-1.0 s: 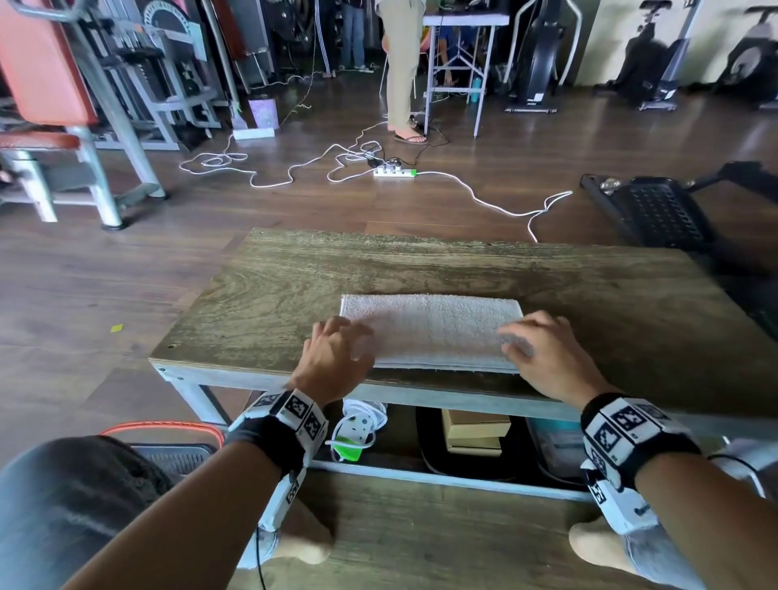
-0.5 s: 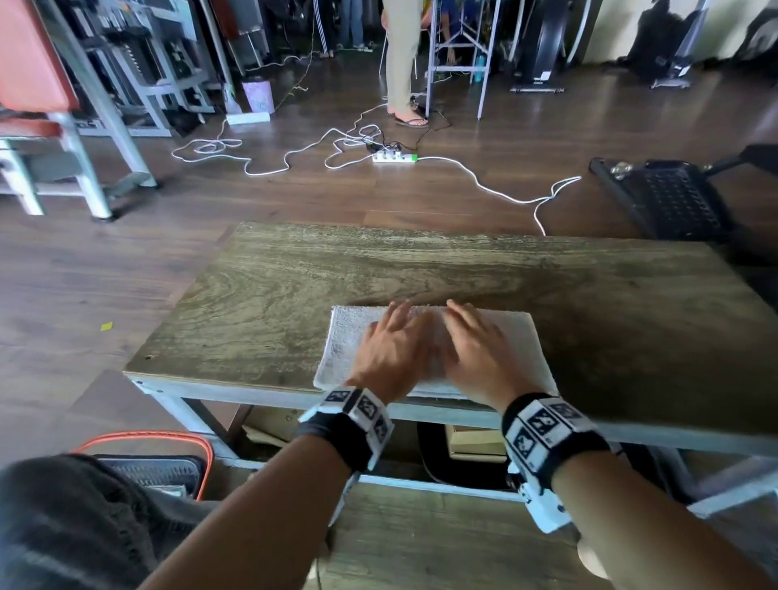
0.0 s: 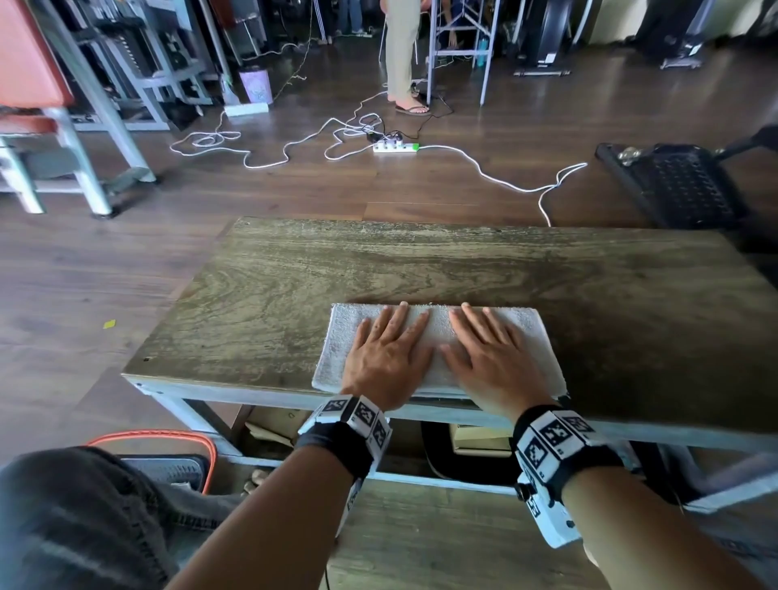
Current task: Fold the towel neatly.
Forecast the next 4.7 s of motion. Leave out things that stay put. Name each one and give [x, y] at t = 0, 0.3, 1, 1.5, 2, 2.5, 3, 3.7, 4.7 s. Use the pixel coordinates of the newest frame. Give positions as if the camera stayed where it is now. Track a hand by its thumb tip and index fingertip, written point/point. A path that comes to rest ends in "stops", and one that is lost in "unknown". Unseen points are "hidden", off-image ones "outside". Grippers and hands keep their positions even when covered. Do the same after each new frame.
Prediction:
white towel with a checkered stripe: [438, 349] [435, 350] [434, 352] [438, 354] [479, 336] [492, 349] [487, 349] [467, 340] [467, 343]
left hand: [433, 343]/[427, 308] [409, 344]/[395, 307] [362, 333]/[324, 313] [365, 339]/[321, 331] [488, 279]/[460, 253] [482, 395]/[486, 350] [505, 402]/[502, 349] [533, 388]/[516, 339] [454, 330]/[454, 300]
right hand: [446, 344]/[453, 308] [458, 345]/[472, 308] [426, 334]/[443, 299] [416, 356]/[422, 317] [513, 278]/[472, 302] [544, 350]/[547, 328] [541, 348]/[534, 342] [532, 343]/[528, 341] [468, 332]/[484, 303]

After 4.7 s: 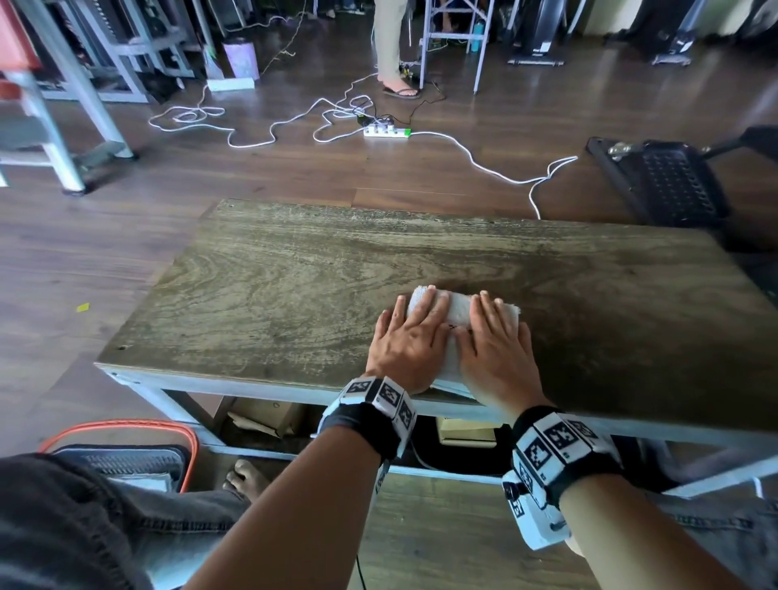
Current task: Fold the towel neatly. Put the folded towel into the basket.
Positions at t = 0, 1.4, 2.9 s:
white towel with a checkered stripe: [458, 337] [307, 320] outside
left hand: [446, 323]/[447, 293] [239, 250]/[240, 273] outside
right hand: [460, 326]/[476, 296] [351, 257]/[380, 236] [86, 567]/[68, 569]

